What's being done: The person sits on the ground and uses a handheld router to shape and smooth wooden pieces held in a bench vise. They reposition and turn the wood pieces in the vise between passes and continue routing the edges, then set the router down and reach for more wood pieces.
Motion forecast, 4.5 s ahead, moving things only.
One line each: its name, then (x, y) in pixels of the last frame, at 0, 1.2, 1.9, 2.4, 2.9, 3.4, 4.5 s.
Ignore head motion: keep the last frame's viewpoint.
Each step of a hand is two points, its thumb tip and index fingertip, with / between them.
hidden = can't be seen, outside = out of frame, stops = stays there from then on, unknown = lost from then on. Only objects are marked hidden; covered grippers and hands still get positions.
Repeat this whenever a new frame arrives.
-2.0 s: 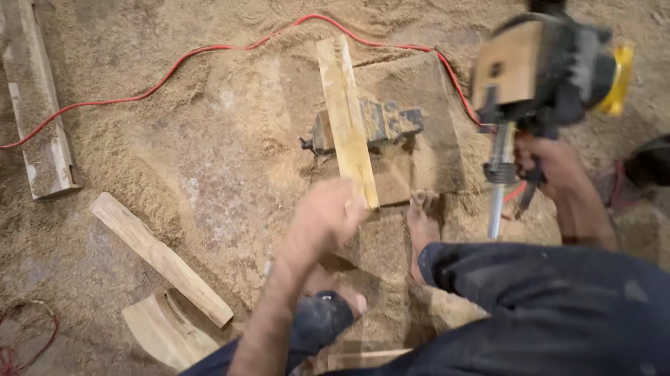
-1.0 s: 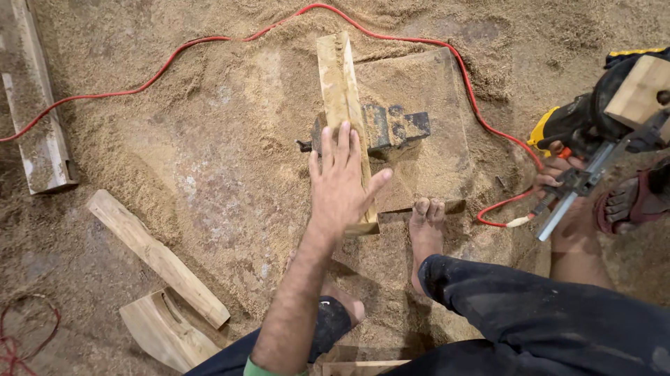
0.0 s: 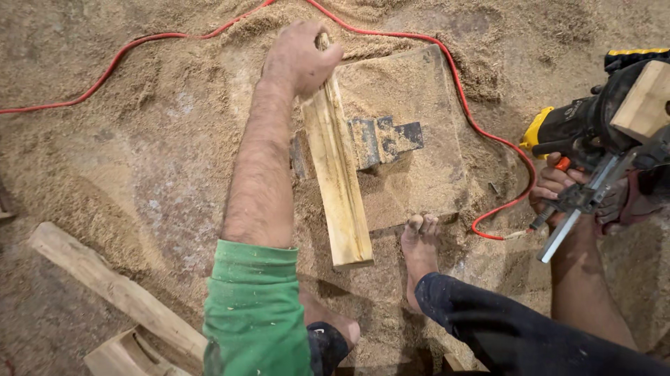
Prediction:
yellow and black router: (602, 125) (469, 213) stops
grooved curved wooden piece: (335, 157) (299, 211) (290, 226) (314, 155) (344, 112) (334, 133) (223, 161)
bench vise on base board: (366, 144) (292, 197) (279, 214) (288, 162) (305, 146) (297, 147) (266, 208)
left hand: (335, 44)/(327, 42) (195, 208)/(207, 205) (173, 226)/(191, 223) (230, 222)/(250, 221) (281, 214)/(284, 211) (260, 191)/(241, 192) (297, 186)/(282, 182)
right hand: (577, 174)/(563, 165) (384, 250)/(397, 232) (311, 287)/(286, 264) (385, 124)/(371, 100) (333, 164)/(351, 141) (315, 190)/(351, 149) (257, 228)/(252, 216)

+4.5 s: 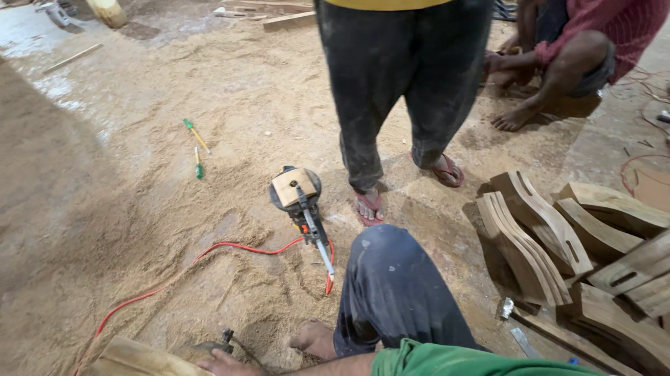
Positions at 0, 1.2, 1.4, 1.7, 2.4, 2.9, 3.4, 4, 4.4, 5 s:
grooved curved wooden piece: (141, 362) (104, 345) (113, 356) outside outside outside outside stops
bench vise on base board: (207, 353) (201, 341) (199, 339) (204, 360) outside outside outside stops
right hand: (208, 371)/(198, 370) (188, 279)/(185, 278) (152, 266)/(147, 250) (176, 368)/(178, 314) outside outside/(221, 373) outside outside/(106, 344) outside/(137, 362) outside

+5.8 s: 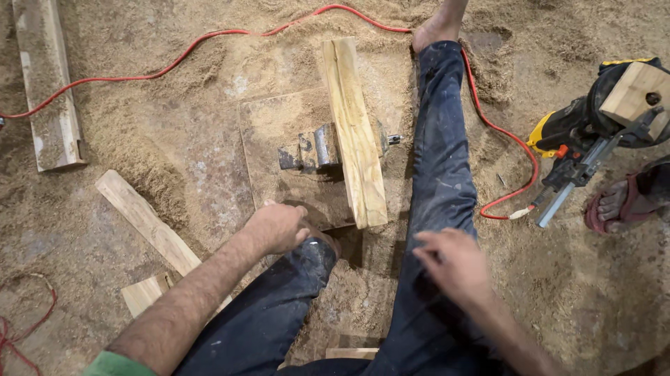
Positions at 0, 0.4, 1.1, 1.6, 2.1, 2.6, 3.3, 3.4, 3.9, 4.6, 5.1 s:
yellow and black router: (602, 123) (602, 123) (575, 153) (595, 136) (554, 155) (404, 219) (401, 223) (403, 216) (391, 211) (396, 219) (401, 249)
left hand: (307, 232)/(297, 216) (322, 208)/(343, 181) (305, 178)/(357, 164) (313, 117)/(275, 73) (421, 183)/(391, 123) (329, 231)/(332, 222) (323, 218)/(313, 208) (325, 215)/(318, 208) (319, 205)/(320, 201) (321, 210)/(323, 210) (322, 234)/(324, 232)
right hand: (419, 252)/(422, 239) (585, 208)/(611, 187) (592, 173)/(564, 179) (580, 167)/(568, 167) (534, 224)/(541, 211) (467, 214)/(468, 202) (452, 211)/(447, 188) (449, 210)/(452, 192) (443, 214)/(440, 187) (441, 209)/(446, 197) (439, 227)/(444, 213)

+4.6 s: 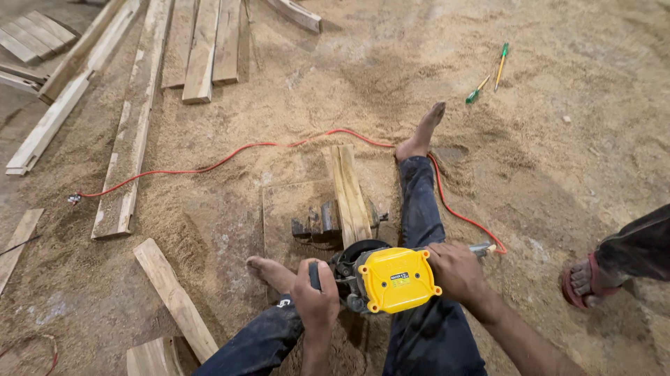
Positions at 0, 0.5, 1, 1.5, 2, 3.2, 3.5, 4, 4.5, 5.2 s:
yellow and black router: (385, 279) (388, 301) (388, 313) (388, 305) (380, 292) (387, 291) (389, 286) (383, 279) (386, 285) (392, 280)
left hand: (321, 262)/(323, 265) (321, 279)/(322, 280) (321, 287)/(323, 286) (321, 283)/(324, 282) (317, 275)/(319, 275) (320, 269)/(321, 270) (321, 264)/(323, 266) stops
right hand: (422, 269)/(424, 259) (420, 282)/(423, 269) (420, 275)/(423, 270) (417, 271)/(420, 265) (409, 265)/(415, 260) (412, 258)/(419, 255) (415, 260)/(420, 255) (411, 254)/(419, 250) (414, 252)/(419, 250) (412, 247)/(421, 246)

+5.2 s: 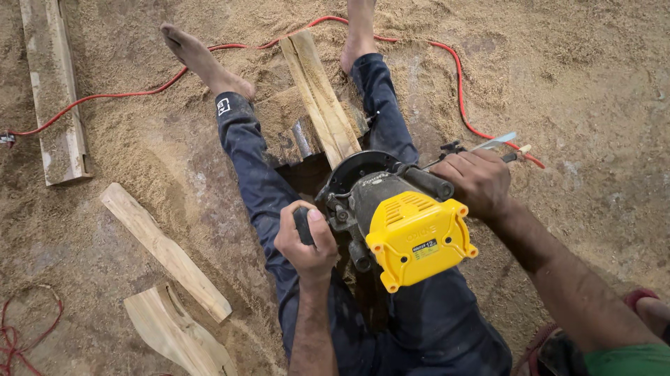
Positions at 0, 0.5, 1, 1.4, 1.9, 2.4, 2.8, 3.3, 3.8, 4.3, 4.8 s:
yellow and black router: (398, 221) (398, 203) (394, 173) (386, 146) (373, 113) (359, 90) (343, 77) (330, 64) (319, 56) (313, 61) (312, 54)
grooved curved wooden piece: (322, 104) (322, 104) (322, 104) (322, 104) (322, 104) (322, 104) (322, 104) (322, 104) (322, 104) (322, 104) (345, 143)
left hand: (311, 210)/(312, 207) (309, 190)/(310, 190) (300, 165)/(301, 166) (291, 145)/(294, 147) (282, 121)/(284, 127) (272, 98)/(275, 106) (262, 85)/(269, 95) (251, 70)/(261, 86) (245, 57)/(252, 76) (281, 113)/(245, 117) (374, 160)/(320, 141)
right hand: (425, 177)/(436, 174) (425, 164)/(438, 156) (421, 140)/(444, 140) (414, 127)/(445, 126) (405, 99)/(426, 100) (393, 84)/(414, 80) (381, 73)/(398, 63) (376, 58)/(398, 50) (373, 40)/(376, 33) (372, 39)/(367, 28) (381, 36)/(384, 30)

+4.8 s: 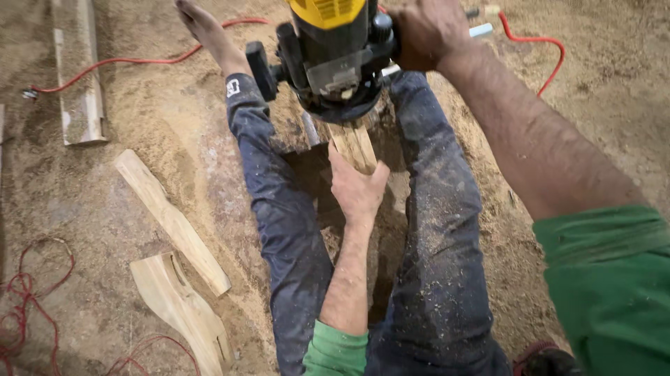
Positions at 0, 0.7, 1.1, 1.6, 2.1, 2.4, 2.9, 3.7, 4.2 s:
yellow and black router: (333, 47) (344, 75) (347, 65) (353, 61) (351, 62) (348, 68) (347, 63) (348, 58) (349, 56)
grooved curved wooden piece: (353, 144) (357, 177) stops
bench vise on base board: (311, 129) (314, 151) stops
left hand: (381, 163)/(329, 138) (344, 185)/(317, 166) (265, 49)/(271, 65) (272, 61)/(279, 77) (270, 63)/(278, 81) (267, 65)/(275, 82) (264, 64)/(275, 77) (259, 50)/(268, 62) (255, 44)/(198, 19)
right hand: (405, 36)/(409, 30) (409, 76)/(416, 72) (404, 72)/(414, 66) (405, 73)/(418, 62) (406, 71)/(420, 66) (403, 69)/(417, 70) (394, 59)/(417, 68) (383, 41)/(405, 50) (382, 35)/(404, 42)

